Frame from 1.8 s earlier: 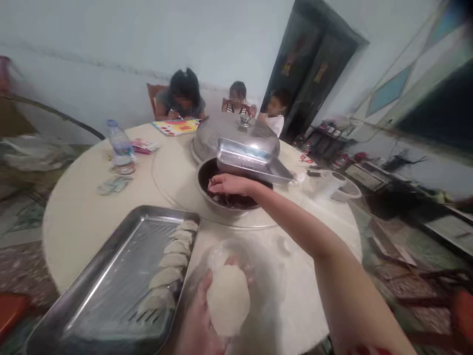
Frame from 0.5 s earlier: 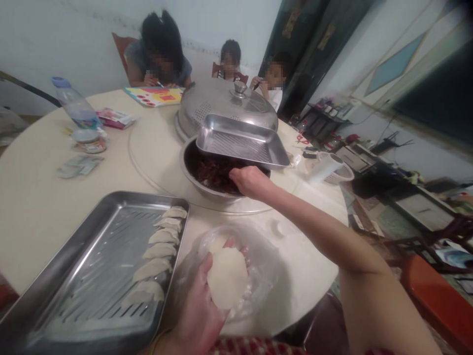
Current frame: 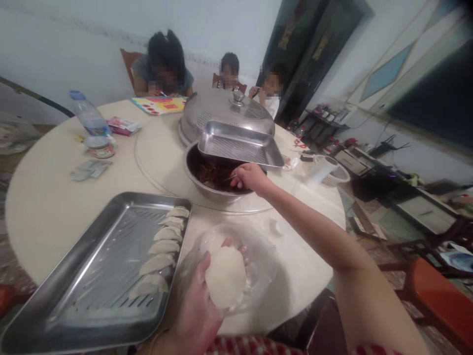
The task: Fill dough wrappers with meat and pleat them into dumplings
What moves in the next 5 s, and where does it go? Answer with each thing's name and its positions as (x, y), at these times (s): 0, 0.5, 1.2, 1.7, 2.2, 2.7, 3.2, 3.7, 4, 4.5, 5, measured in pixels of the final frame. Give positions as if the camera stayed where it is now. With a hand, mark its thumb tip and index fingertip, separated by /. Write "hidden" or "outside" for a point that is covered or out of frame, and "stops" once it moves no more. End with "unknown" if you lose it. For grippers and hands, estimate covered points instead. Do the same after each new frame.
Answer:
round dough wrapper: (225, 276) (216, 281) (213, 267) (208, 279) (206, 281) (204, 283) (197, 285) (201, 270) (195, 264) (195, 261) (192, 265)
metal spoon: (229, 178) (228, 174) (235, 276) (209, 310) (201, 316) (204, 312) (224, 284) (249, 200) (244, 191) (237, 180) (233, 172)
left hand: (219, 253)/(227, 240) (205, 254)/(220, 240) (199, 249)/(216, 231) (199, 259)/(206, 236) unknown
right hand: (236, 173)/(231, 177) (256, 171)/(250, 172) (280, 285)/(261, 282) (245, 345)/(235, 326) (246, 342)/(232, 325) (245, 349)/(231, 329) (293, 316)/(271, 305) (291, 210)/(276, 203) (241, 172)/(240, 176) (227, 176)/(229, 185) (260, 169)/(254, 171)

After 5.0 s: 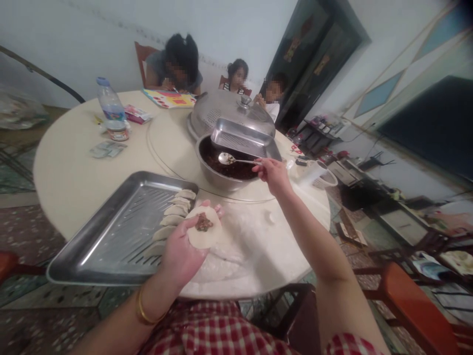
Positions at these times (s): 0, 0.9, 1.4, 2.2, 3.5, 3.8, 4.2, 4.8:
round dough wrapper: (203, 228) (206, 229) (207, 230) (209, 223) (208, 229) (209, 232) (213, 232) (215, 233)
metal spoon: (239, 161) (226, 163) (244, 164) (233, 212) (242, 208) (242, 212) stops
left hand: (201, 217)/(208, 202) (205, 219)/(209, 205) (205, 219)/(212, 205) (200, 209)/(213, 201) (213, 224)/(215, 203) (219, 228)/(221, 205) (210, 223)/(223, 212) (214, 219)/(219, 208)
right hand: (262, 160)/(257, 161) (246, 160)/(239, 161) (263, 162)/(259, 162) (256, 208)/(252, 216) (267, 193)/(260, 200) (262, 194)/(260, 203) (267, 195)/(261, 201) (262, 198)/(256, 205)

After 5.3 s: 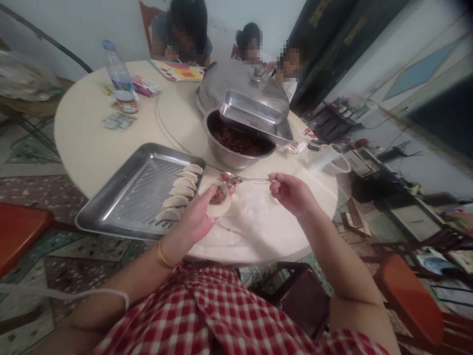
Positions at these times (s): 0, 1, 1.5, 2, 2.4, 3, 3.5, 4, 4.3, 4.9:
round dough wrapper: (218, 200) (215, 207) (223, 215) (231, 225) (232, 224) (228, 224) (223, 213) (228, 208) (232, 210) (232, 210)
left hand: (217, 185)/(226, 180) (214, 188)/(221, 191) (223, 201)/(231, 189) (239, 212)/(245, 208) (231, 205)/(243, 201) (224, 202)/(243, 199) (212, 191)/(233, 187) (216, 187)/(238, 187) (218, 188)/(242, 188) (216, 186)/(239, 184)
right hand: (276, 176)/(271, 178) (264, 171)/(258, 169) (278, 213)/(270, 205) (289, 187)/(286, 192) (305, 205)/(286, 193) (236, 234)/(236, 206) (237, 247)/(236, 219) (292, 203)/(291, 192) (291, 191)/(286, 195) (244, 245)/(244, 218)

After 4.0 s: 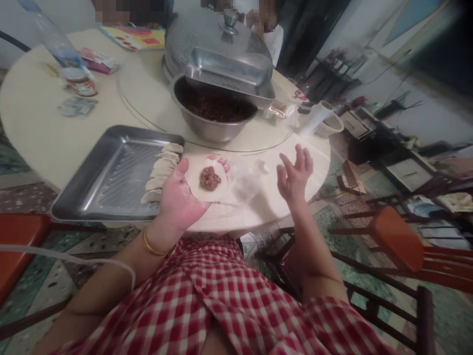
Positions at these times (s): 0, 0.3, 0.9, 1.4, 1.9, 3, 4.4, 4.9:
round dough wrapper: (208, 179) (212, 180) (211, 180) (211, 181) (216, 186) (236, 200) hidden (220, 190)
left hand: (189, 159)/(215, 156) (192, 160)/(219, 157) (188, 157)/(215, 153) (187, 158)/(215, 154) (193, 162)/(220, 158) (219, 172)/(244, 176) unknown
right hand: (278, 167)/(276, 157) (279, 157)/(275, 163) (227, 212)/(222, 186) (213, 231)/(208, 202) (218, 238)/(210, 204) (279, 164)/(265, 156) (209, 236)/(208, 202) (223, 231)/(221, 212)

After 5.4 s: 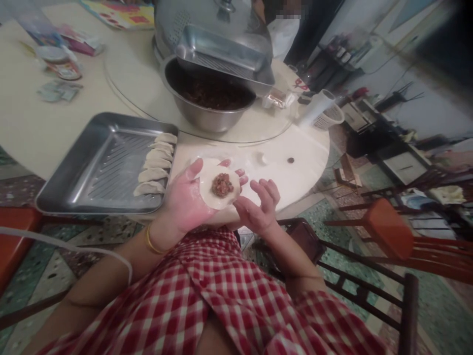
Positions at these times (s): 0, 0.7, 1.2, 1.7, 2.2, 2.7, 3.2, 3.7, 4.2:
round dough wrapper: (221, 185) (227, 194) (225, 196) (228, 196) (228, 195) (228, 191) (227, 196) (224, 186) (218, 190)
left hand: (206, 160)/(231, 161) (225, 175)/(241, 171) (236, 194)/(240, 189) (232, 193)/(240, 176) (232, 197)/(239, 172) (229, 193)/(239, 179) (227, 184)/(232, 167) (217, 181)/(222, 174) (212, 190)/(216, 189)
right hand: (237, 201)/(235, 199) (233, 207)/(227, 211) (232, 208)/(227, 208) (240, 203)/(236, 198) (236, 202)/(233, 201) (234, 198)/(231, 198) (228, 199)/(221, 186) (233, 187)/(227, 185) (225, 183)/(224, 178)

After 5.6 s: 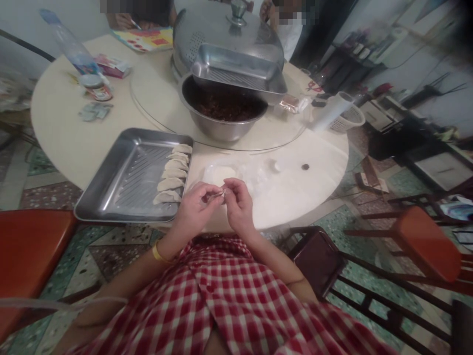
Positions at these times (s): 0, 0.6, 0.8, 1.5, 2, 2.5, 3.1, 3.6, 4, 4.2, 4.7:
round dough wrapper: (219, 194) (217, 196) (219, 197) (213, 199) (215, 202) (215, 204) (212, 209) (213, 208) stops
left hand: (221, 197)/(221, 194) (212, 193)/(218, 188) (212, 199)/(213, 194) (210, 202)/(212, 197) (207, 204)/(207, 205) (205, 203)/(209, 199) (203, 204)/(209, 203) (205, 209)/(210, 211) (206, 207)/(206, 207) (206, 206)/(206, 208) (207, 209)/(209, 209)
right hand: (227, 190)/(225, 183) (223, 194)/(223, 187) (229, 192)/(228, 186) (221, 199)/(221, 191) (217, 205)/(217, 194) (221, 207)/(220, 196) (216, 212)/(211, 201) (217, 209)/(213, 196) (213, 212)/(211, 197) (210, 214)/(210, 197) (214, 206)/(215, 194)

